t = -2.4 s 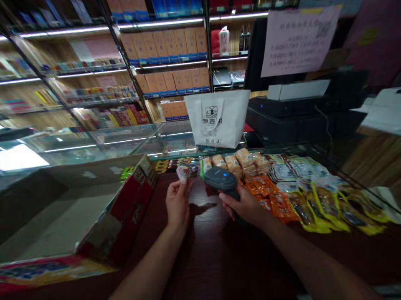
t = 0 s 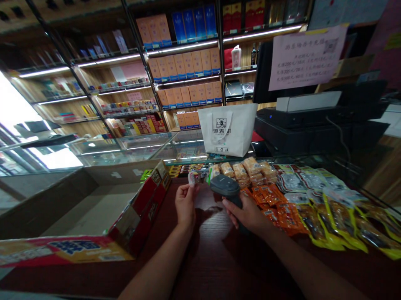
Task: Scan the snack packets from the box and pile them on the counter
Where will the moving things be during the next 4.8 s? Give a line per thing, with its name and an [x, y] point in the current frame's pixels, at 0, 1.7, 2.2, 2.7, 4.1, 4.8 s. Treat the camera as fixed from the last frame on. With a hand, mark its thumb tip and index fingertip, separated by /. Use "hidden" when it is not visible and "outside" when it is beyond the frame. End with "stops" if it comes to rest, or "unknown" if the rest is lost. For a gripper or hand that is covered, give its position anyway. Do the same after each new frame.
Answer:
dark handheld barcode scanner: [226, 188] hidden hidden [296, 226] [377, 256] [269, 220]
clear white and green snack packet: [199, 178] [118, 217] [128, 211] hidden hidden hidden
orange snack packet: hidden hidden hidden [264, 224] [238, 217] [239, 249]
left hand: [194, 184]/[191, 187] [107, 232]/[103, 234] [129, 211]/[135, 203] [136, 185]/[140, 184] [226, 217]/[228, 217] [214, 249]/[227, 251]

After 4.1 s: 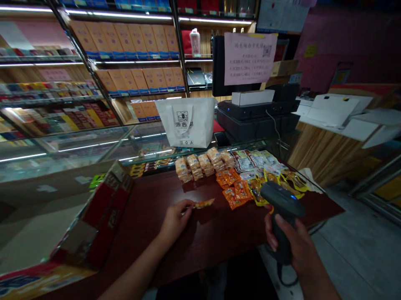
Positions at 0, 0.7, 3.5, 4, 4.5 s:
dark handheld barcode scanner: [282, 206] [225, 201] hidden hidden hidden
orange snack packet: [203, 204] [203, 229] [68, 206] [77, 209] hidden
left hand: [193, 207]/[195, 207] [181, 237]/[193, 235] [78, 201]/[77, 204] [84, 200]/[82, 201] [138, 177]/[144, 173]
right hand: [273, 214]/[268, 208] [212, 218]/[215, 212] unknown

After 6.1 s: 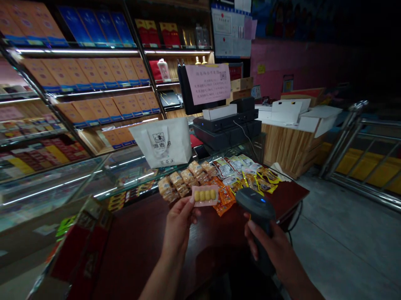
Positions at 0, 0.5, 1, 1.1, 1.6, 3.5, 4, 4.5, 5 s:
dark handheld barcode scanner: [256, 208] [234, 220] [225, 233] [218, 224] [176, 222] hidden hidden [244, 198] [284, 202]
orange snack packet: [206, 196] [206, 264] outside [179, 264] [149, 218] [31, 262] [29, 262] [26, 263] hidden
left hand: [198, 198]/[197, 198] [181, 291]/[196, 285] outside/[188, 299] [175, 272]/[174, 274] [150, 226]/[152, 225] [37, 254]/[31, 262] unknown
right hand: [248, 221]/[244, 217] [216, 247]/[222, 238] [203, 270]/[212, 255] [201, 257]/[209, 254] [166, 240]/[176, 257] unknown

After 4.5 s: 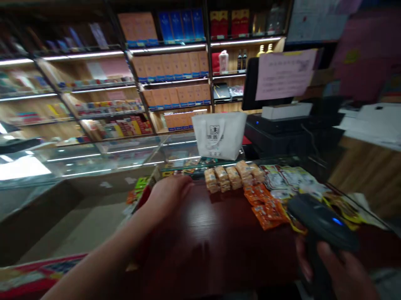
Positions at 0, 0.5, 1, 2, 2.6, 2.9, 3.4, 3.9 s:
dark handheld barcode scanner: [321, 223] outside [388, 254] [299, 214] [281, 220] [276, 220] [264, 221] [250, 221]
orange snack packet: hidden [275, 208] [272, 211] [271, 228] [229, 217] [215, 207] [210, 202] [213, 200]
left hand: [191, 185]/[191, 186] [280, 215]/[274, 199] [277, 212]/[276, 214] [257, 248]/[266, 244] [227, 225]/[225, 228] [212, 214]/[210, 218] [207, 210]/[206, 212] [210, 211]/[208, 210]
right hand: [321, 242]/[307, 253] [394, 274]/[362, 254] [373, 263]/[347, 254] [276, 230]/[277, 233] [266, 235]/[262, 244] unknown

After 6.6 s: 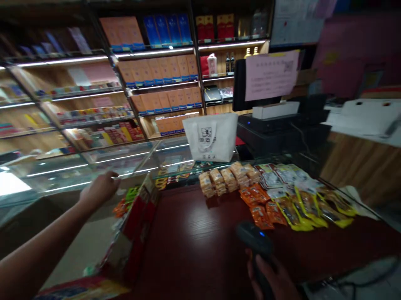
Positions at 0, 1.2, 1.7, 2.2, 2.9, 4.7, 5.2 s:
dark handheld barcode scanner: hidden [321, 241] [287, 222] [287, 227] [270, 240] hidden hidden
orange snack packet: hidden [256, 189] [262, 230] [257, 241] [233, 217] [117, 207] [114, 215]
left hand: [123, 182]/[122, 181] [249, 192]/[246, 196] [247, 251]/[259, 251] [252, 250]/[244, 249] [233, 230]/[228, 230] [118, 197]/[118, 200] [125, 202]/[122, 204]

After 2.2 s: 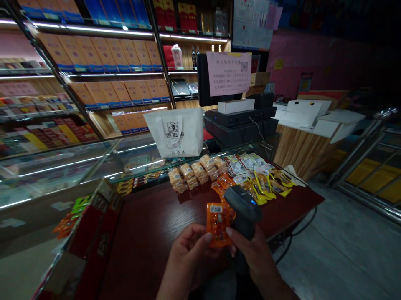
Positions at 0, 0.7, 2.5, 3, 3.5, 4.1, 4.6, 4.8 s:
dark handheld barcode scanner: [243, 207] [228, 220] hidden hidden [274, 208] [301, 215] [284, 215] [279, 214]
orange snack packet: [219, 224] [197, 209] [52, 231] [46, 243] [70, 223] hidden hidden hidden
orange snack packet: hidden hidden hidden hidden [220, 189] [219, 184] [216, 193] [212, 203]
left hand: [213, 233]/[208, 235] [198, 221]/[194, 223] [53, 219]/[54, 222] [65, 223]/[60, 226] [158, 185]/[158, 176] [220, 192]/[220, 191] [210, 205]/[212, 205] [204, 212]/[205, 212]
right hand: [225, 225]/[232, 226] [229, 240]/[223, 255] unknown

